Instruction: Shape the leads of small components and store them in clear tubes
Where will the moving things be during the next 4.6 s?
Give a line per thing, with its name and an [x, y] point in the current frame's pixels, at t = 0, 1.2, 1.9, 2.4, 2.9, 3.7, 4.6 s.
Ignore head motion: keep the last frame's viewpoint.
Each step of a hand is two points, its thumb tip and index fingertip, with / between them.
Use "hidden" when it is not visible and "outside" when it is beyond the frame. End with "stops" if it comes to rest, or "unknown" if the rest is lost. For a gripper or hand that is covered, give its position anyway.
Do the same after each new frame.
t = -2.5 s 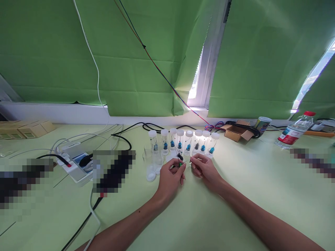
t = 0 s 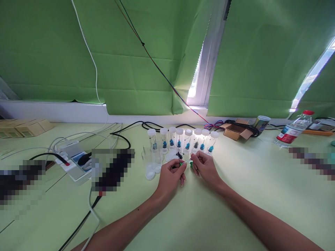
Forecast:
right hand: [192, 154]/[196, 164] [193, 153]/[197, 165] [192, 155]/[197, 164] [191, 156]/[194, 164] [194, 153]/[194, 160] [191, 155]/[191, 156] [187, 166]/[186, 161]

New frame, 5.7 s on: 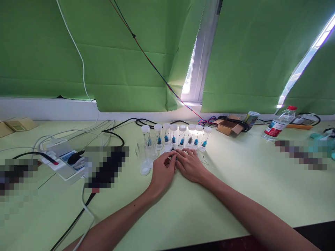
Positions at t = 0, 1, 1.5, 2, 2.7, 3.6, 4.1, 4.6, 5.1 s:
green and black component with thin leads: [170, 158] [174, 158] [174, 159] [174, 159] [174, 159] [177, 154] stops
right hand: [177, 160]/[173, 154] [182, 154]/[181, 149] [178, 160]/[176, 154] [178, 164]/[173, 156] [179, 162]/[177, 155] [183, 154]/[184, 151] [184, 154]/[183, 151] stops

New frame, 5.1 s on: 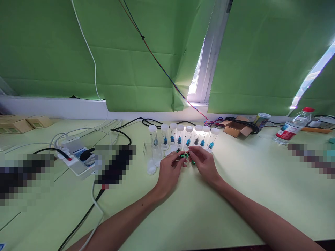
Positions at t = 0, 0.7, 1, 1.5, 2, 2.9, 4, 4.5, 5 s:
small shiny green component: [193, 163] [185, 164] [182, 164] [176, 164] stops
right hand: [191, 153]/[188, 149] [189, 154]/[188, 155] [189, 155]/[187, 153] [190, 153]/[188, 155] [191, 151]/[190, 158] [189, 156]/[186, 157] [190, 152]/[191, 168] [188, 156]/[185, 158] [189, 153]/[190, 165]

